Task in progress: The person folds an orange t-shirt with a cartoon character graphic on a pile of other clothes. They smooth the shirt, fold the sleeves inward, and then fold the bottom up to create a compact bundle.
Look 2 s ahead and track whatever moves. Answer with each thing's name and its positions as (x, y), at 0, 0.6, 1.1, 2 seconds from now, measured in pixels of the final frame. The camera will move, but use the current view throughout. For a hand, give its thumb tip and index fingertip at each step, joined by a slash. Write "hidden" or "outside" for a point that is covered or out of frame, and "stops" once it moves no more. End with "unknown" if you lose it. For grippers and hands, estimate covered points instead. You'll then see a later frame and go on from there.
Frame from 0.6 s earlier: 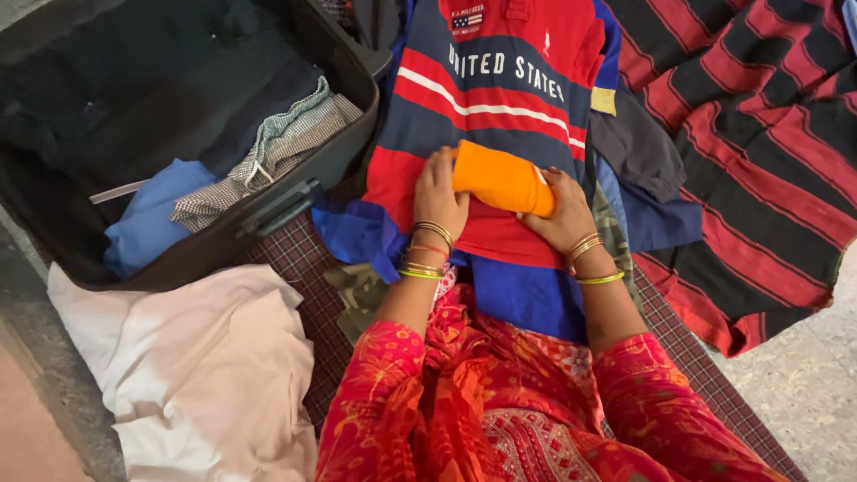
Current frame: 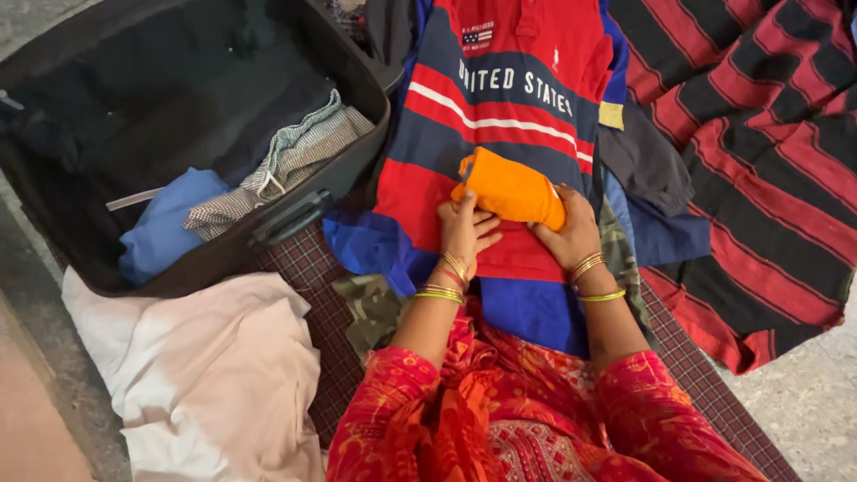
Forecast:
folded orange t-shirt: (513, 189) (512, 202) (527, 218) (437, 264)
left hand: (470, 191)/(471, 194) (469, 182)/(480, 179) (491, 226)/(481, 191) (384, 283)/(367, 253)
right hand: (531, 223)/(556, 186) (535, 235)/(553, 193) (582, 226)/(589, 200) (507, 260)/(490, 234)

